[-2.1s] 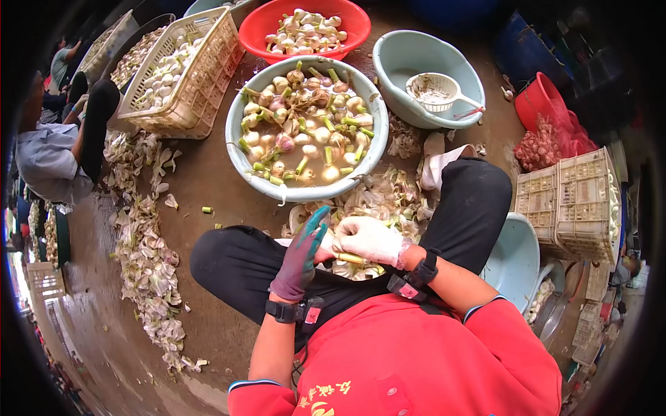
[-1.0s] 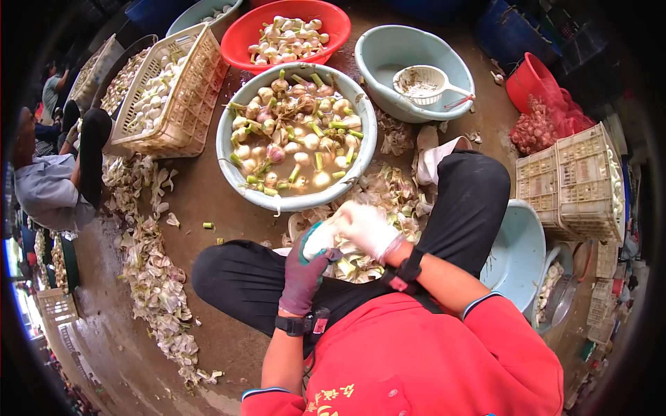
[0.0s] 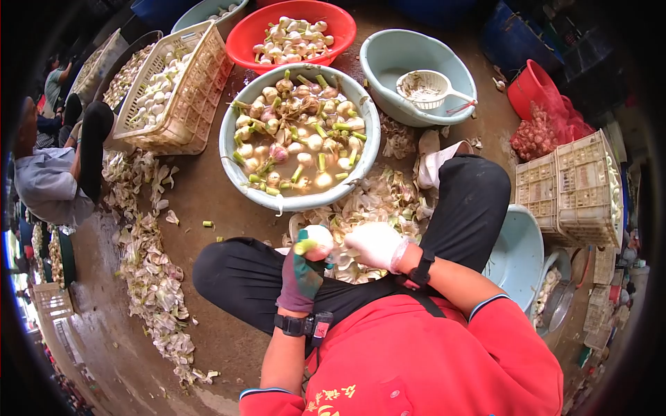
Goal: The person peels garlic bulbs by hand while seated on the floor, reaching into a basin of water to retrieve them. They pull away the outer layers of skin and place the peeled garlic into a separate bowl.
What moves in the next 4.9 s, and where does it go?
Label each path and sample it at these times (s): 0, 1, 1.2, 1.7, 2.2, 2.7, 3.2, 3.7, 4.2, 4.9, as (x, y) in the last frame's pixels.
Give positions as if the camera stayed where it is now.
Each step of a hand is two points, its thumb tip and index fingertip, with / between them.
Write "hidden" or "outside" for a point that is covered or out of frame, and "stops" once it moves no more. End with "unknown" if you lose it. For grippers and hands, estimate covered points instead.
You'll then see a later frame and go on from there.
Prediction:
garlic bulb with green stem: (316, 242) (352, 227) (337, 223) (342, 216) (309, 126) hidden hidden hidden hidden hidden
garlic bulb with green stem: hidden hidden hidden hidden hidden hidden (310, 178) (320, 206) (334, 230) (327, 239)
left hand: (297, 238)/(312, 230) (325, 242)/(331, 237) (336, 238)/(338, 226) (338, 246)/(335, 237) (345, 244)/(343, 236) (350, 246)/(346, 234) (343, 239)/(333, 224) (320, 228)/(309, 208) (334, 237)/(322, 218) (331, 245)/(313, 227)
right hand: (355, 253)/(356, 247) (361, 213)/(363, 220) (353, 206)/(345, 213) (353, 196)/(354, 209) (322, 120)/(327, 133) (316, 189)/(311, 177) (302, 181)/(307, 180) (321, 194)/(310, 191) (347, 231)/(342, 217) (344, 236)/(346, 235)

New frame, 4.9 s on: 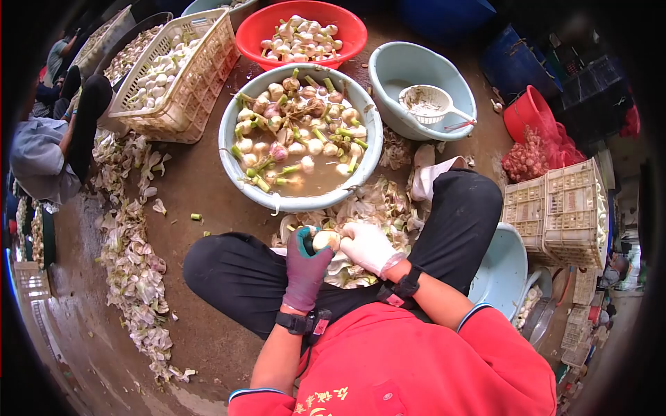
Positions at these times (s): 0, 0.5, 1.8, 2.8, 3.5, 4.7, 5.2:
garlic bulb with green stem: (326, 242) (323, 243) (333, 255) (333, 247) (334, 251) (320, 249) (327, 249)
left hand: (330, 249)/(313, 229) (312, 247)/(317, 225) (334, 267)/(334, 233) (336, 256)/(326, 224) (335, 260)/(325, 229) (323, 251)/(314, 225) (324, 250)/(328, 232)
right hand: (343, 241)/(344, 240) (366, 228)/(369, 219) (344, 258)/(344, 252) (335, 241)/(344, 246) (339, 234)/(345, 234) (373, 240)/(380, 229) (356, 188)/(356, 183)

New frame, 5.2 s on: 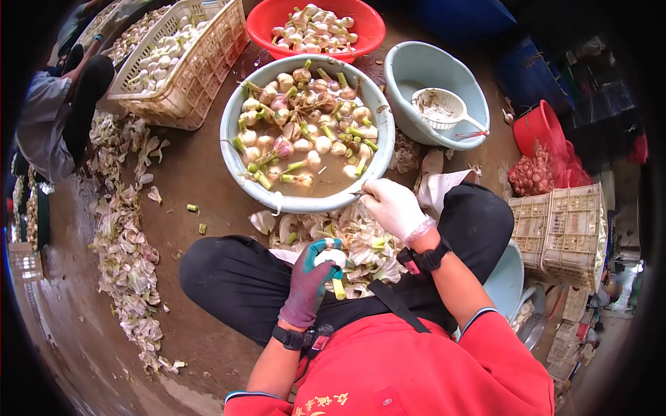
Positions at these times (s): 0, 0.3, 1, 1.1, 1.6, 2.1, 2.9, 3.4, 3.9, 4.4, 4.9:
garlic bulb with green stem: (331, 260) (341, 268) (336, 263) (337, 260) (341, 264) (337, 272) (329, 287) (334, 287) (340, 286) (339, 288) (341, 292)
garlic bulb with green stem: hidden hidden (312, 187) (312, 203) (335, 234) (330, 239) (335, 250) (344, 253) (347, 256) (345, 255) (350, 261)
left hand: (329, 262)/(333, 242) (341, 259)/(345, 251) (329, 242)/(322, 224) (327, 243)/(320, 226) (338, 248)/(335, 226) (338, 250)/(332, 231) (342, 259)/(339, 238) (348, 259)/(347, 243) (350, 268)/(358, 247) (350, 265)/(348, 247) (358, 278)/(352, 246)
right hand: (366, 198)/(366, 191) (322, 180)/(314, 175) (314, 175)/(304, 181) (318, 205)/(301, 199) (353, 239)/(348, 223) (365, 229)/(366, 219) (347, 249)/(352, 247) (355, 244)/(355, 241) (356, 249)/(344, 250) (360, 260)/(360, 259) (364, 254)/(367, 256)

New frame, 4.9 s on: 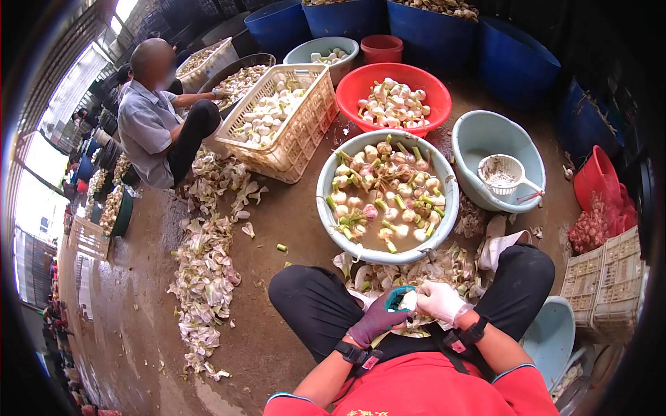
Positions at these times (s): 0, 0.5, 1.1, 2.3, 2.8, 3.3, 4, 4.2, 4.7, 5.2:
garlic bulb with green stem: (396, 324) (397, 327) hidden (382, 311) (410, 192) hidden hidden hidden hidden hidden
garlic bulb with green stem: (408, 301) (408, 302) (407, 297) (380, 292) (403, 178) hidden hidden hidden hidden hidden
garlic bulb with green stem: hidden hidden hidden hidden hidden hidden (381, 241) (388, 250) (386, 266) (386, 271)
left hand: (411, 313)/(411, 289) (408, 319)/(411, 307) (408, 305)/(403, 281) (368, 293)/(385, 288) (389, 184)/(402, 181) (368, 251)/(377, 245) (377, 256)/(371, 243) (385, 262)/(384, 250) (388, 274)/(380, 255) (392, 278)/(383, 260)
right hand: (420, 295)/(422, 299) (414, 304)/(418, 303) (420, 285)/(426, 288) (413, 306)/(414, 300) (409, 308)/(412, 305) (403, 242)/(401, 242) (385, 234)/(376, 227) (391, 241)/(385, 246) (397, 268)/(400, 268) (401, 271)/(401, 273)

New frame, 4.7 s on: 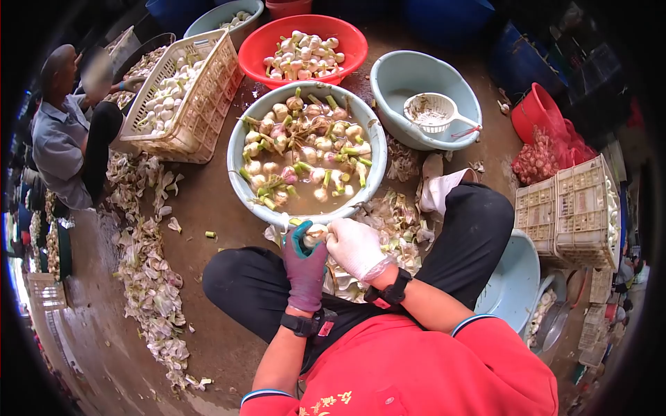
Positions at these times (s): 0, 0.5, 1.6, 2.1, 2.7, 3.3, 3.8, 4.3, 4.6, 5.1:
garlic bulb with green stem: (315, 235) (317, 241) (331, 258) (339, 266) (334, 271) hidden hidden hidden hidden hidden
garlic bulb with green stem: hidden hidden hidden hidden hidden hidden hidden (297, 201) (308, 215) (322, 239)
left hand: (320, 243)/(306, 223) (325, 246)/(310, 229) (337, 264)/(339, 241) (347, 270)/(346, 250) (320, 276)/(334, 252) (178, 175)/(206, 151) (278, 194)/(287, 185) (298, 210)/(295, 193) (313, 220)/(305, 202) (329, 244)/(324, 229)
right hand: (328, 235)/(332, 234) (333, 237)/(335, 239) (340, 251)/(343, 251) (348, 252)/(351, 254) (365, 223)/(356, 227) (348, 225)/(350, 218) (316, 205)/(318, 205) (298, 199)/(289, 192) (312, 214)/(309, 203) (333, 235)/(339, 234)

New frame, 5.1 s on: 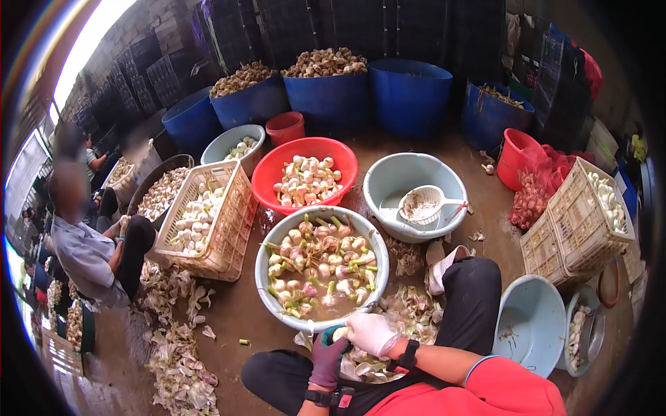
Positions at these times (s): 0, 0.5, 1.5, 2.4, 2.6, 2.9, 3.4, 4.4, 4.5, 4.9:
garlic bulb with green stem: (340, 334) (345, 337) (351, 345) (342, 341) (338, 346) (281, 332) hidden hidden hidden hidden
left hand: (346, 336)/(342, 326) (341, 338)/(345, 327) (350, 343)/(356, 331) (331, 344)/(343, 329) (325, 344)/(344, 334) (268, 325)/(283, 319) (230, 275)/(245, 266) (331, 324)/(319, 309) (336, 327)/(320, 310) (336, 334)/(323, 320)
right hand: (349, 330)/(354, 328) (367, 331)/(364, 325) (351, 346)/(354, 345) (365, 310)/(351, 308) (366, 313)/(355, 311) (394, 275)/(390, 278) (338, 294)/(336, 286) (342, 316)/(340, 310) (342, 320)/(344, 316) (349, 322)/(348, 321)

